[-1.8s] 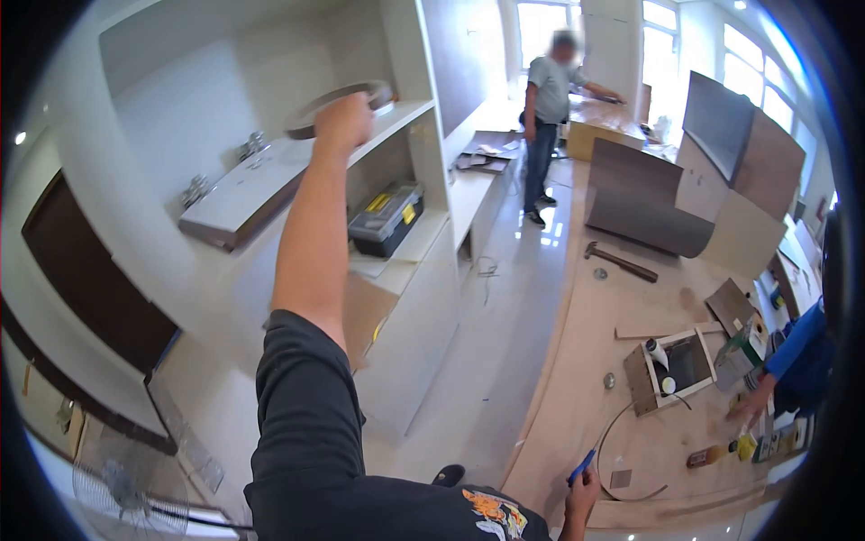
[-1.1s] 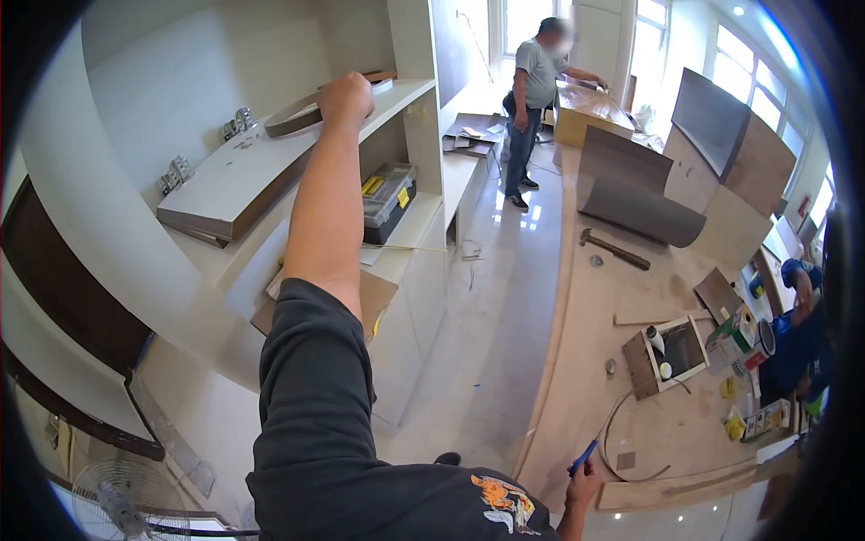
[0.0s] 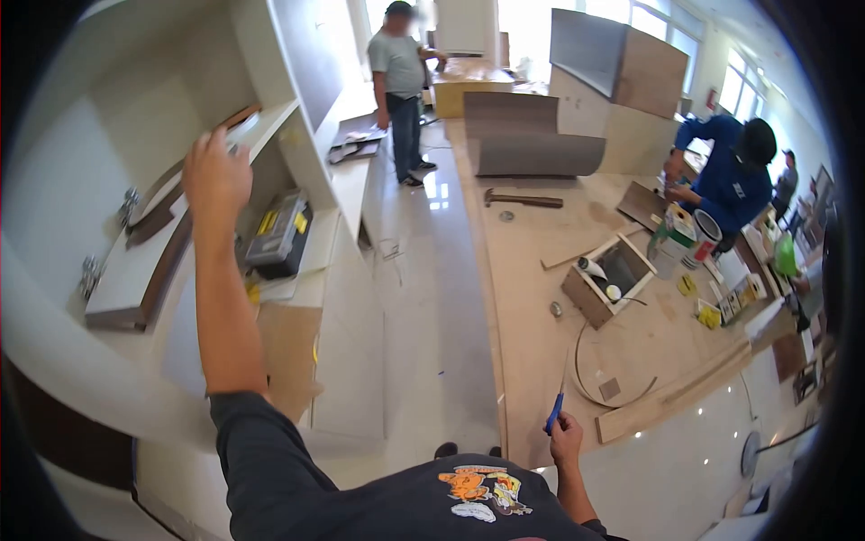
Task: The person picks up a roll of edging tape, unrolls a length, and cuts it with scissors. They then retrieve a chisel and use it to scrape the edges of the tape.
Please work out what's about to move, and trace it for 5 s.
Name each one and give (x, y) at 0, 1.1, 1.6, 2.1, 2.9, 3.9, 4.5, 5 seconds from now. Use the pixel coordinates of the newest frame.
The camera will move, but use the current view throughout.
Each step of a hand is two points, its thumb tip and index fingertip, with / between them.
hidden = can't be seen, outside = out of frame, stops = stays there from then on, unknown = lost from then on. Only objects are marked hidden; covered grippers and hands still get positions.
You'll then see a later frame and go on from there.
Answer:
blue-handled scissors: (557, 404) (558, 409) (566, 413) (567, 413) (597, 434) (576, 414) (609, 448) (594, 420)
left hand: (239, 146)/(220, 131) (201, 232)/(163, 208) (189, 252)/(148, 230) (190, 263)/(151, 246) (718, 223)/(729, 169) (555, 265)/(562, 185) (718, 194)/(718, 150) (286, 174)/(221, 137)
right hand: (554, 418)/(554, 413) (555, 426)/(553, 421) (565, 426)/(561, 421) (567, 426)/(562, 421) (593, 453)/(591, 445) (576, 426)/(570, 422) (603, 457)/(599, 453) (589, 432)/(585, 431)

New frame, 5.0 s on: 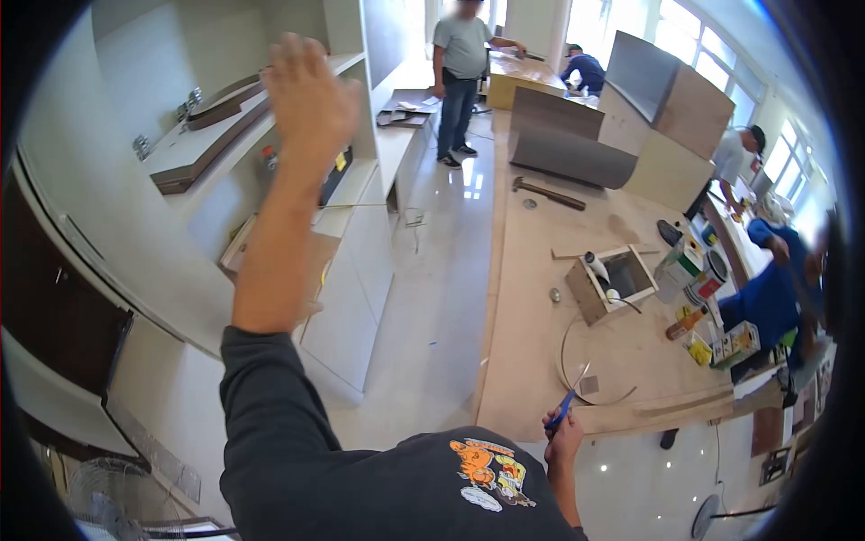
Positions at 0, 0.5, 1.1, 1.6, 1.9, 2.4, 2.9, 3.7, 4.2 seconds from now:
blue-handled scissors: (568, 400) (525, 380) (591, 455) (659, 433) (659, 381) (630, 381) stops
brown edging tape strip: (566, 383) (566, 383) (566, 383) (550, 335) (577, 373) (597, 376) (631, 422) (632, 437) (598, 457)
left hand: (356, 86)/(315, 46) (318, 138)/(292, 112) (564, 403)/(574, 395) (591, 389)/(595, 388) (619, 377)/(626, 372) (639, 379)/(645, 370) (675, 420)/(677, 413) (667, 464)/(664, 453) (564, 538)/(560, 539)
right hand: (561, 410)/(557, 409) (531, 393)/(524, 389) (584, 466)/(583, 459) (657, 443)/(656, 438) (671, 396)/(674, 387) (651, 382)/(649, 376) (681, 403)/(676, 399) (700, 385)/(697, 385) (690, 390)/(685, 391)

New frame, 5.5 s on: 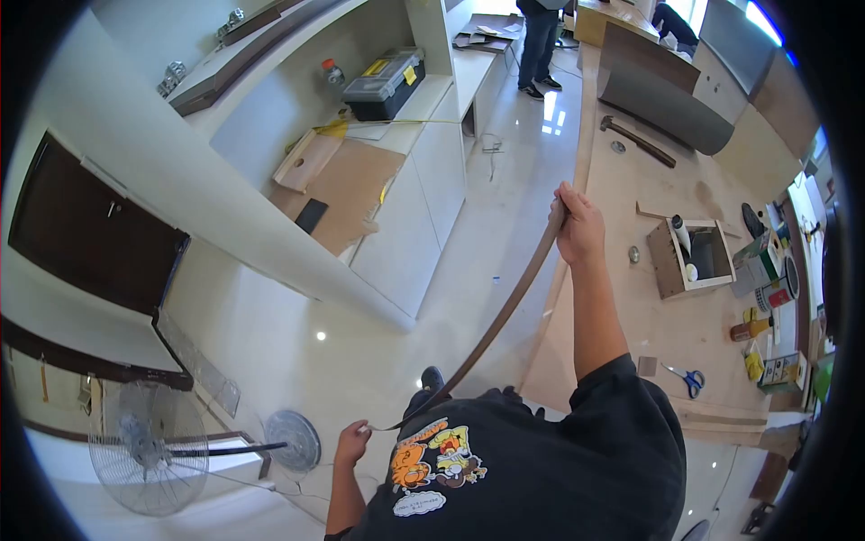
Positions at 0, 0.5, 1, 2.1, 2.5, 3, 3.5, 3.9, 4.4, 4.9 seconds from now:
brown edging tape strip: (489, 335) (480, 206) (483, 106) (430, 49) stops
left hand: (368, 431)/(366, 422) (411, 226)/(415, 212) (390, 100)/(378, 81) (374, 82)/(374, 82) (374, 106)/(371, 107) (374, 107)/(368, 110) (372, 88)/(363, 93) (371, 80)/(363, 85) (381, 88)/(372, 90) (365, 89)/(361, 89)
right hand: (567, 184)/(560, 194) (531, 115)/(529, 125) (440, 64)/(443, 72) (378, 27)/(378, 32) (380, 24)/(377, 27) stops

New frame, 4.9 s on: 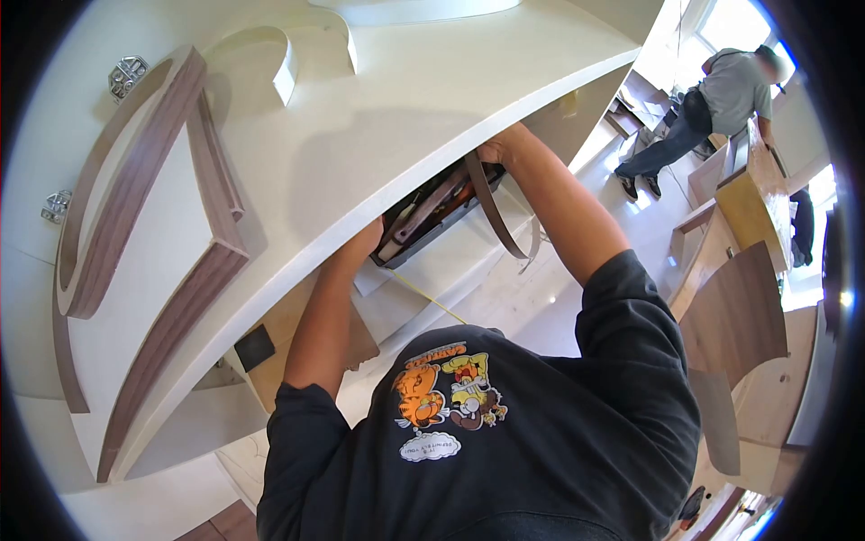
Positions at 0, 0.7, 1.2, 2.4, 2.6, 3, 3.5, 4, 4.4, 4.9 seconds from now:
brown edging tape strip: (497, 223) (499, 227) (497, 228) (501, 230) (504, 222) (505, 219) (525, 230) (498, 284) (486, 307) (467, 296)
black toolbox with clear lid and yellow latch: (432, 210) (432, 209) (431, 206) (438, 196) (443, 195) (435, 202) (418, 201) stops
yellow-handled chisel: hidden hidden hidden hidden hidden hidden (409, 246) (389, 311) (341, 288) (328, 241)
left hand: (377, 207)/(372, 201) (388, 212)/(379, 213) (388, 211)/(378, 212) (431, 165)/(416, 146) (431, 162)/(420, 156) (435, 153)/(430, 139) (448, 247)/(434, 226) (406, 329)/(385, 325) (360, 297)/(345, 285) (355, 207)/(343, 195)
right hand: (442, 97)/(439, 103) (442, 101)/(433, 109) (442, 105)/(431, 111) (440, 104)/(434, 110) (438, 98)/(437, 102) (432, 93)/(435, 97) (447, 132)/(445, 138) (460, 219)/(463, 219) (456, 218)/(461, 220) (454, 194)/(457, 218)

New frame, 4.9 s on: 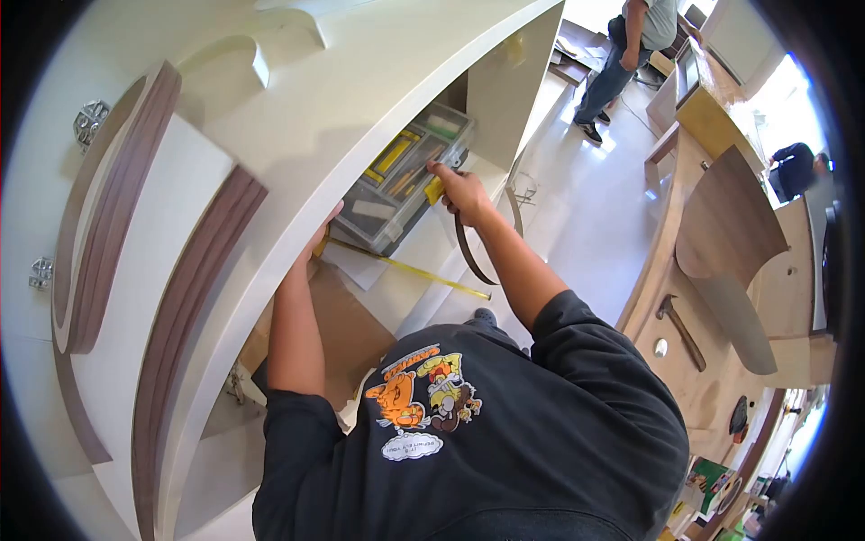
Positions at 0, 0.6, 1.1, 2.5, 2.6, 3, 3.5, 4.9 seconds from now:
brown edging tape strip: (469, 260) (482, 271) (525, 367) outside outside outside outside outside
black toolbox with clear lid and yellow latch: (399, 180) (397, 177) (424, 190) (424, 190) (424, 190) (424, 190) hidden hidden
yellow-handled chisel: (319, 243) (320, 226) (520, 308) outside outside outside outside outside
left hand: (338, 202)/(323, 195) (326, 209)/(315, 207) (517, 327)/(528, 299) outside outside outside outside outside
right hand: (431, 165)/(439, 188) (448, 175)/(450, 194) (548, 308)/(533, 300) outside outside outside outside outside

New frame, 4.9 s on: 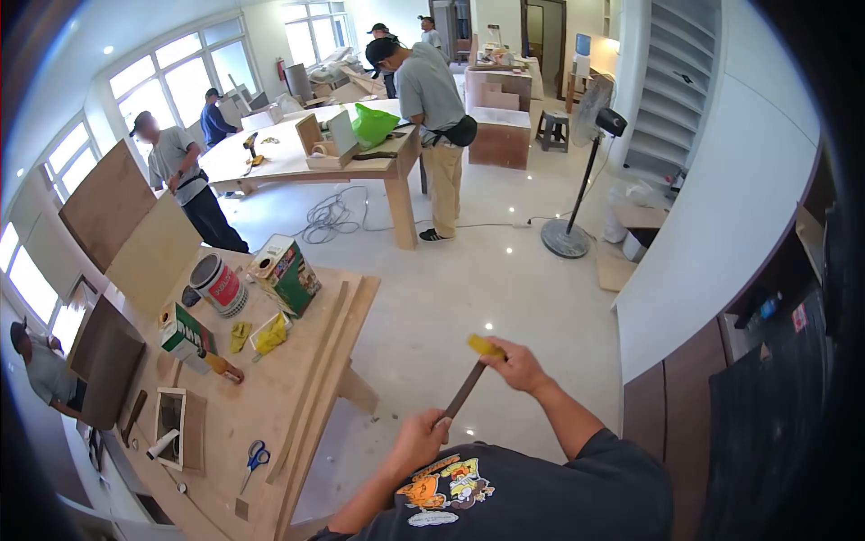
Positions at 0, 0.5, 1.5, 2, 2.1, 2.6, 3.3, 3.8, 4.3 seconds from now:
brown edging tape strip: (462, 392) (411, 377) (413, 375) (428, 374) (426, 360) (436, 366) (450, 357) (428, 350) (389, 419)
yellow-handled chisel: (492, 352) (422, 378) (460, 359) (424, 388) (421, 391) (415, 389) (515, 282) (574, 180) (525, 271)
left hand: (449, 421)/(448, 427) (408, 408)/(413, 407) (387, 384)/(388, 386) (417, 395)/(422, 400) (415, 397)/(421, 401) (408, 406)/(413, 408) (367, 443)/(370, 450) (298, 475)/(303, 477) (371, 440)/(373, 450)
right hand: (486, 360)/(487, 341) (426, 365)/(410, 361) (452, 366)/(450, 364) (426, 383)/(412, 390) (423, 389)/(408, 392) (414, 392)/(408, 385) (506, 286)/(511, 271) (566, 186)/(571, 168) (527, 278)/(523, 280)

